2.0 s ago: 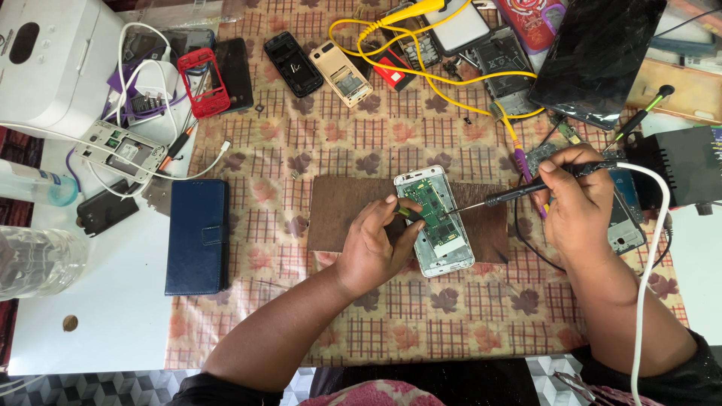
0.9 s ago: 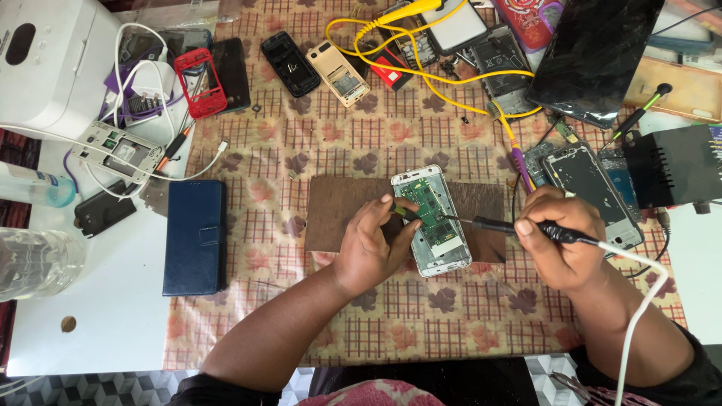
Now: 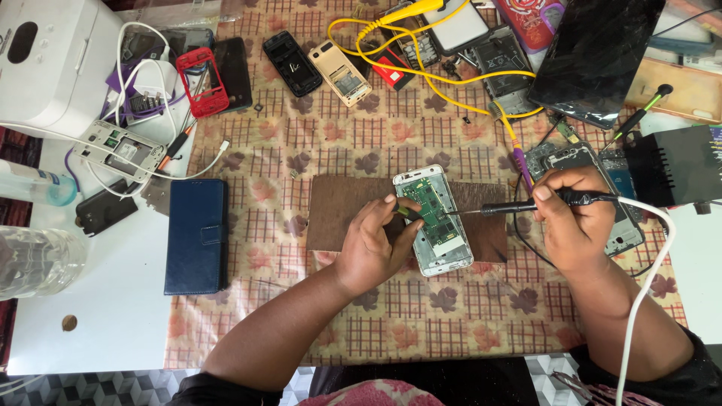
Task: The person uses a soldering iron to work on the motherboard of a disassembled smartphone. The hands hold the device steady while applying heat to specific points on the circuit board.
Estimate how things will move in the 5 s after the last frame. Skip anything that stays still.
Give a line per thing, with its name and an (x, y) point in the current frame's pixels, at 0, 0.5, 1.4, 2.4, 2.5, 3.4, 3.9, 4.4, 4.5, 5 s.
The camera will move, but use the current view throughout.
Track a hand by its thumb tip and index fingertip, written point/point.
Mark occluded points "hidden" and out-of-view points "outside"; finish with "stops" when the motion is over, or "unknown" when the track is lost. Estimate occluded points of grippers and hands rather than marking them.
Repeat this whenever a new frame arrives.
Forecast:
black soldering iron with white cord: (528, 205) (528, 208) (531, 204) (523, 219) (521, 223) (527, 219) (522, 225) (516, 233) (520, 221) (524, 206)
right hand: (542, 192)/(552, 188) (539, 195)/(549, 192) (548, 190)/(556, 191) (533, 208)/(545, 204) (529, 213)/(542, 210) (536, 209)/(550, 202) (529, 214)/(543, 212) (520, 226)/(534, 225) (530, 214)/(543, 209) (541, 192)/(548, 193)

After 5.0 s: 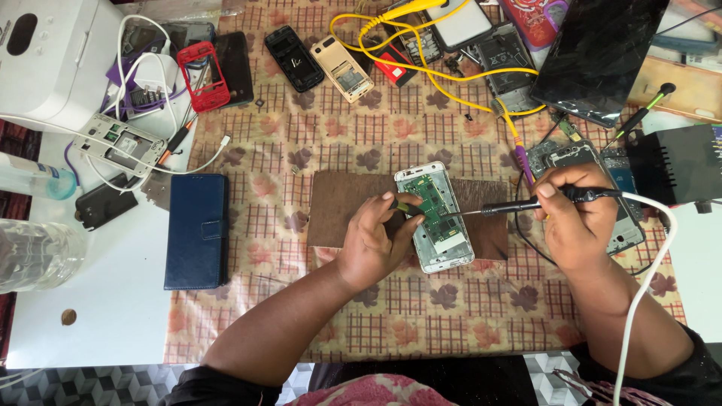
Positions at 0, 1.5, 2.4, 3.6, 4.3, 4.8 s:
right hand: (545, 190)/(553, 191) (542, 176)/(545, 178) (547, 172)/(549, 173) (541, 170)/(545, 175) (543, 166)/(543, 168) (539, 164)/(540, 167)

